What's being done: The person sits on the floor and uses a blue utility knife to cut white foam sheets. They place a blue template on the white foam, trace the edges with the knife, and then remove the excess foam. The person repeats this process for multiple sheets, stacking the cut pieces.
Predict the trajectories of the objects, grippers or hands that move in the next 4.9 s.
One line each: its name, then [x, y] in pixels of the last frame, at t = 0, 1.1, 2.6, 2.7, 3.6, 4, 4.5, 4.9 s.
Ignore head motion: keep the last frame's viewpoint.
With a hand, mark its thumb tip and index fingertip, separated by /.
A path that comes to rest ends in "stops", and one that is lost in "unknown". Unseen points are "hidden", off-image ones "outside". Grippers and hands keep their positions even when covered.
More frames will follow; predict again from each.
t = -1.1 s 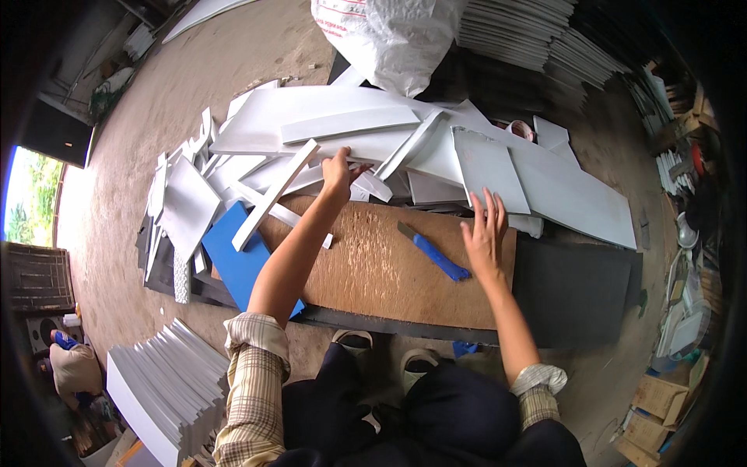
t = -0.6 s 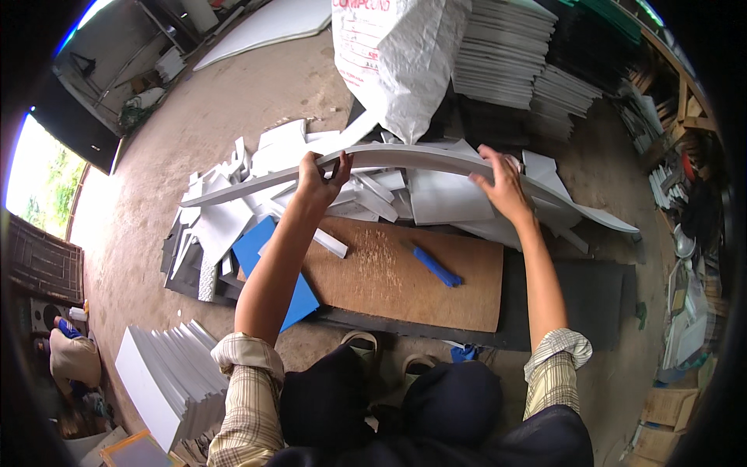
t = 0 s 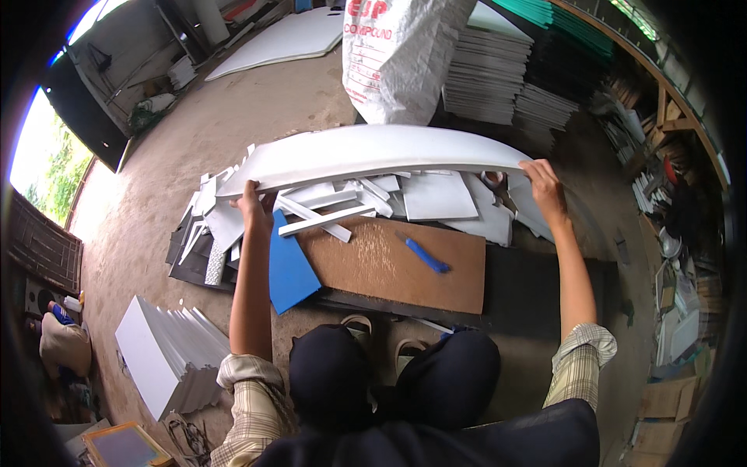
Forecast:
long white foam sheet: [385, 149] [444, 235] [421, 233] stops
blue rectangular template: [288, 266] [288, 266] [281, 262] [281, 261] [363, 263] [361, 262] [359, 265] [357, 268]
blue utility knife: [424, 253] [488, 291] [372, 255] [372, 254] [422, 241] [443, 237] stops
left hand: [254, 179]/[243, 187] [315, 259]/[291, 241] [284, 301]/[272, 303] [284, 300]/[276, 303] [317, 247]/[305, 251] [312, 278]/[310, 269] [316, 286]/[311, 271] [313, 288]/[309, 274]
right hand: [533, 175]/[523, 163] [495, 307]/[497, 286] [387, 268]/[380, 249] [387, 268]/[380, 248] [428, 251]/[428, 233] [426, 253]/[435, 237] [414, 258]/[425, 233] [412, 261]/[422, 235]

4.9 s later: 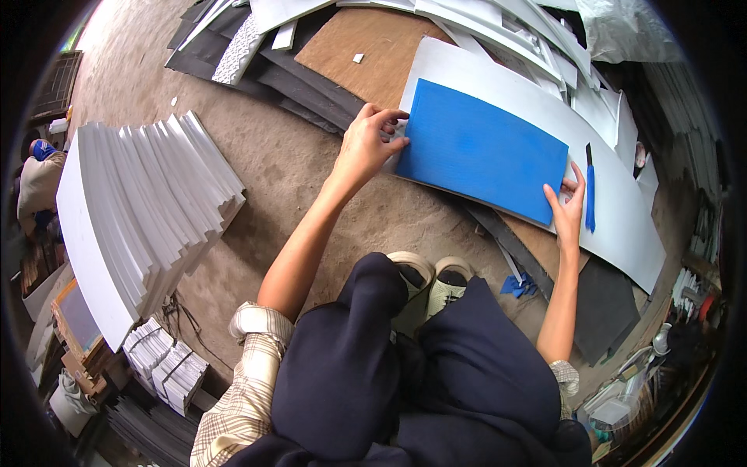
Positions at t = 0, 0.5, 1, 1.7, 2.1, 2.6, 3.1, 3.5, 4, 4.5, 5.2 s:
blue utility knife: [589, 189] [589, 189] [589, 189] [589, 189] [589, 189] [589, 189] [589, 189] [589, 189] [589, 189] [581, 172] [582, 203]
left hand: [406, 142]/[407, 116] [406, 143]/[404, 116] [408, 140]/[407, 109] [410, 146]/[410, 110] [409, 146]/[409, 110] [400, 142]/[403, 107] [405, 141]/[402, 107] [399, 131]/[402, 97] [442, 190]/[467, 136] [490, 210]/[522, 170] [508, 214]/[540, 164]
right hand: [546, 186]/[574, 165] [546, 187]/[576, 163] [544, 186]/[577, 163] [544, 186]/[577, 161] [544, 187]/[577, 161] [549, 183]/[574, 163] [545, 186]/[569, 161] [543, 184]/[567, 159] [531, 174]/[556, 150] [566, 185]/[582, 175] [572, 194]/[567, 188]

